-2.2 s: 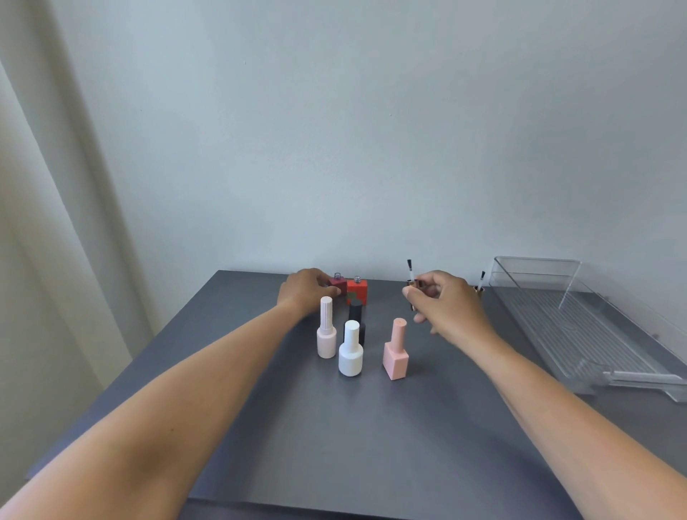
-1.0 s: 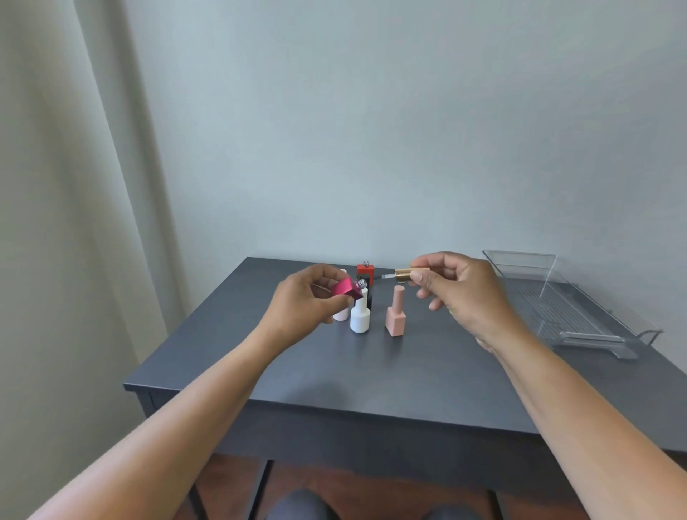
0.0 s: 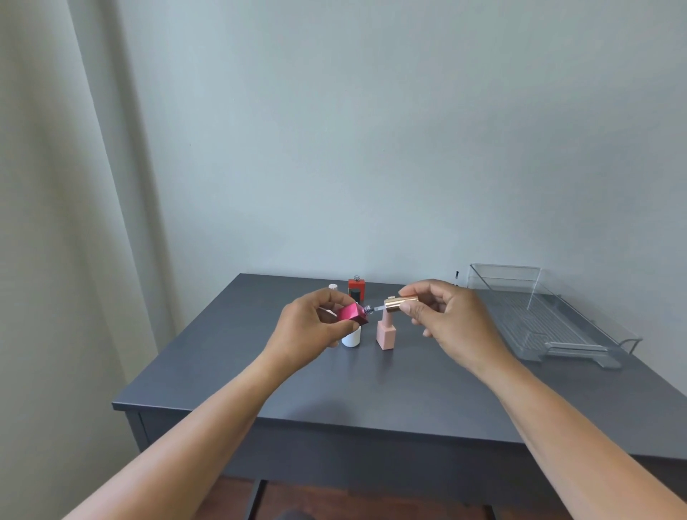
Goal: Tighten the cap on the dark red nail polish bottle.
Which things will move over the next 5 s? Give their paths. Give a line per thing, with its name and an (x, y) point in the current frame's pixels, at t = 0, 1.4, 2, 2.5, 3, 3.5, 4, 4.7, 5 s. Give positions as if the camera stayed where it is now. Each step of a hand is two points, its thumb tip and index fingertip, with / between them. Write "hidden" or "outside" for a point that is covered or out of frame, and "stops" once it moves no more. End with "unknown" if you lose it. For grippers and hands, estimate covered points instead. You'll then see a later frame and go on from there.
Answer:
dark red nail polish bottle: (352, 314) (368, 325) (368, 328) (368, 327) (369, 327) (376, 330) (377, 336) (371, 351) (369, 352)
rose gold brush cap: (398, 303) (393, 324) (394, 327) (394, 328) (396, 326) (400, 329) (400, 332) (370, 331) (370, 329)
left hand: (357, 322)/(357, 309) (371, 337)/(374, 319) (371, 338)/(373, 323) (371, 337)/(377, 320) (371, 332)/(380, 320) (379, 334)/(379, 321) (382, 342)/(382, 329) (370, 357)/(364, 343) (369, 358)/(363, 345)
right hand: (403, 304)/(399, 297) (400, 312)/(409, 332) (397, 326)/(398, 330) (395, 335)/(402, 325) (393, 327)/(393, 318) (403, 325)/(399, 334) (397, 328)/(392, 333) (457, 307)/(454, 307) (450, 299)/(461, 289)

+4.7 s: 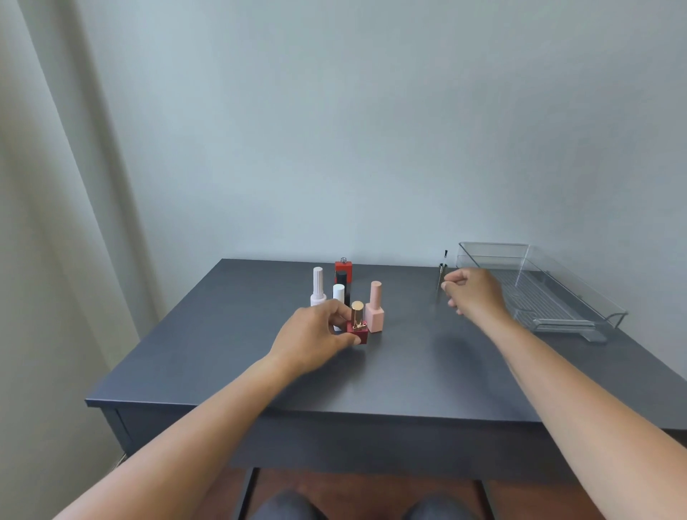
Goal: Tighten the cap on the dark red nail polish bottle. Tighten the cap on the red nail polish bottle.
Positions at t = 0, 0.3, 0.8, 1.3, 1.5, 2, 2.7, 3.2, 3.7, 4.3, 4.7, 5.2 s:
red nail polish bottle: (343, 270) (343, 270) (343, 270) (343, 270) (343, 270) (343, 269) (309, 235) (328, 276) (334, 279) (343, 278) (345, 276) (339, 277)
gold brush cap: (441, 277) (441, 277) (439, 269) (429, 263) (417, 255) (403, 238) (411, 225) (388, 255) (387, 260) (376, 259) stops
left hand: (358, 340)/(351, 326) (358, 340)/(351, 328) (356, 345)/(355, 321) (302, 243)/(304, 249) (309, 255)/(308, 249) (343, 278)/(338, 265) (309, 242)/(305, 232) (329, 287)/(330, 274) (338, 289)/(339, 275) (351, 288)/(353, 275) stops
right hand: (446, 285)/(442, 286) (439, 278)/(450, 267) (436, 276)/(442, 283) (431, 270)/(434, 274) (421, 264)/(425, 268) (408, 255)/(411, 254) (410, 243)/(399, 245) (392, 264)/(384, 258) (390, 268)/(380, 261) (387, 265)/(376, 247) (381, 244)/(397, 279) (380, 270)/(380, 255)

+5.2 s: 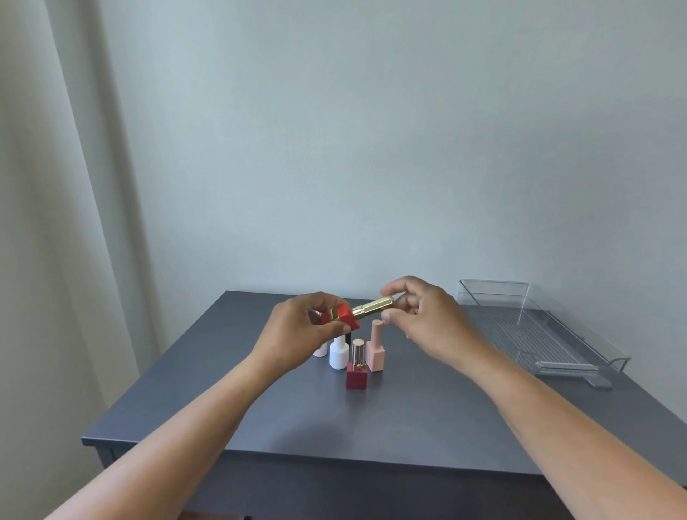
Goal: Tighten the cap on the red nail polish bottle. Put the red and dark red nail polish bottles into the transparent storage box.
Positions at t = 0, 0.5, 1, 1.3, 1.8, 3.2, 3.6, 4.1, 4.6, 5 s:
dark red nail polish bottle: (356, 377) (356, 377) (356, 377) (356, 377) (356, 377) (356, 376) (356, 377) (411, 343) (522, 291) (518, 297)
rose gold brush cap: (357, 352) (357, 352) (357, 352) (357, 352) (357, 352) (358, 354) (358, 354) (418, 317) (528, 270) (520, 280)
red nail polish bottle: (340, 317) (345, 321) (345, 323) (348, 323) (352, 318) (326, 374) (326, 376) (383, 345) (496, 281) (500, 282)
gold brush cap: (371, 308) (375, 315) (374, 317) (380, 317) (375, 319) (327, 343) (327, 344) (382, 307) (492, 252) (499, 260)
left hand: (348, 325)/(349, 315) (354, 331)/(354, 318) (355, 332)/(357, 318) (357, 330)/(362, 315) (352, 321)/(353, 306) (328, 375)/(325, 357) (332, 345)/(326, 333) (382, 306)/(381, 296) (493, 252)/(488, 245) (497, 259)/(495, 257)
right hand: (380, 311)/(380, 297) (385, 285)/(398, 333) (380, 305)/(393, 319) (381, 311)/(376, 299) (384, 321)/(377, 321) (352, 354)/(355, 354) (358, 347)/(355, 349) (418, 309)/(418, 307) (531, 264)/(527, 261) (522, 274)/(518, 275)

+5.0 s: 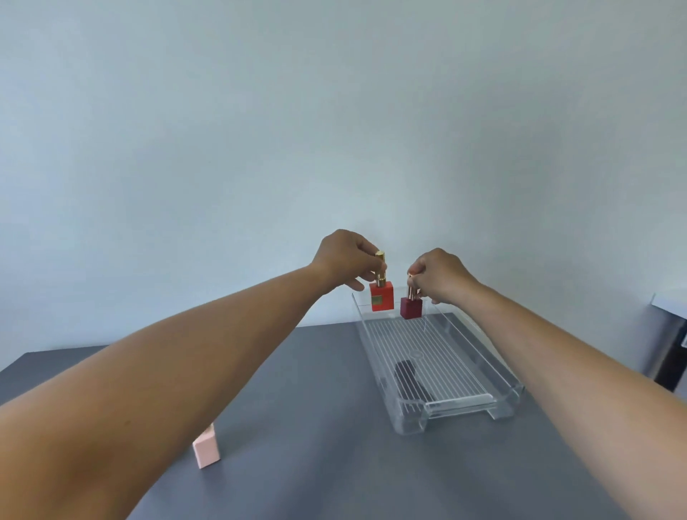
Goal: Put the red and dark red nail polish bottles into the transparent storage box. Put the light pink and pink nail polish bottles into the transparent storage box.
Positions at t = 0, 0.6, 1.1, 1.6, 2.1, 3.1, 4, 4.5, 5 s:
dark red nail polish bottle: (411, 308) (383, 308) stops
rose gold brush cap: (412, 286) (384, 291) stops
red nail polish bottle: (382, 297) (367, 307) stops
gold brush cap: (380, 268) (367, 285) stops
light pink nail polish bottle: (8, 482) (8, 482) (8, 482) (8, 482) (8, 482) (74, 450) (312, 291) (404, 291) (400, 296)
pink square nail polish bottle: (206, 446) (206, 446) (206, 446) (206, 446) (206, 446) (201, 442) (398, 305) (424, 294) (419, 298)
left hand: (378, 267)/(376, 263) (367, 286)/(365, 280) (370, 287)/(367, 279) (335, 268)/(335, 263) (190, 327)/(194, 323) (113, 393)/(105, 390) (317, 252)/(315, 251) (408, 272)/(407, 264) (403, 280)/(401, 274)
right hand: (412, 280)/(409, 281) (387, 287)/(381, 285) (384, 287)/(383, 281) (382, 272)/(380, 270) (273, 332)/(269, 342) (194, 410)/(194, 416) (411, 270)/(401, 269) (435, 269)/(426, 262) (423, 278)/(416, 274)

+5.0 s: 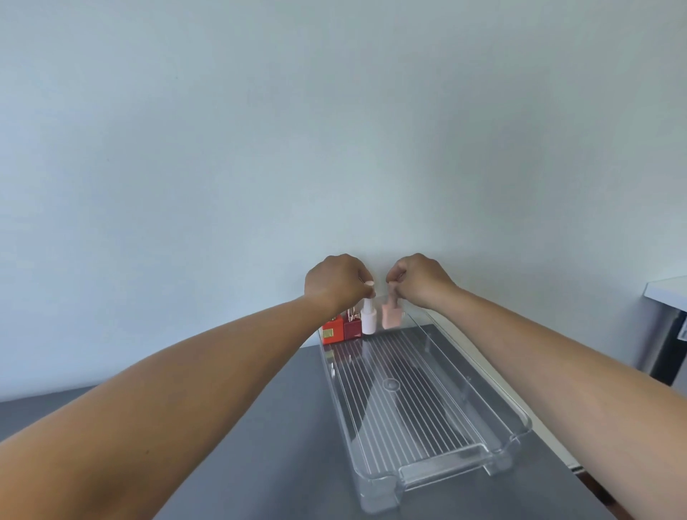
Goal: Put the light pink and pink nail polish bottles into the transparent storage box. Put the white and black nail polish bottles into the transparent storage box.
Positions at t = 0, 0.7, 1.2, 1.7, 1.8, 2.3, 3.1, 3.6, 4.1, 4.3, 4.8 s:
white nail polish bottle: outside outside outside outside outside outside outside (151, 430) (319, 325) (354, 325) (376, 329)
black nail polish bottle: outside outside outside outside outside outside (54, 518) (241, 378) (388, 310) (406, 313) (405, 322)
left hand: (372, 292)/(370, 285) (372, 285)/(366, 269) (315, 266)/(323, 267) (68, 379)/(78, 377) (8, 420)/(17, 413) outside outside (148, 384)/(142, 387) (317, 293)/(310, 295) (349, 300)/(346, 300) (377, 310)/(369, 311)
right hand: (396, 287)/(388, 283) (392, 289)/(385, 279) (386, 270)/(376, 268) (196, 379)/(180, 392) (139, 420)/(120, 440) (40, 484)/(46, 453) (66, 462)/(64, 455) (262, 325)/(247, 328) (396, 276)/(389, 275) (410, 285)/(405, 284) (409, 298)/(404, 297)

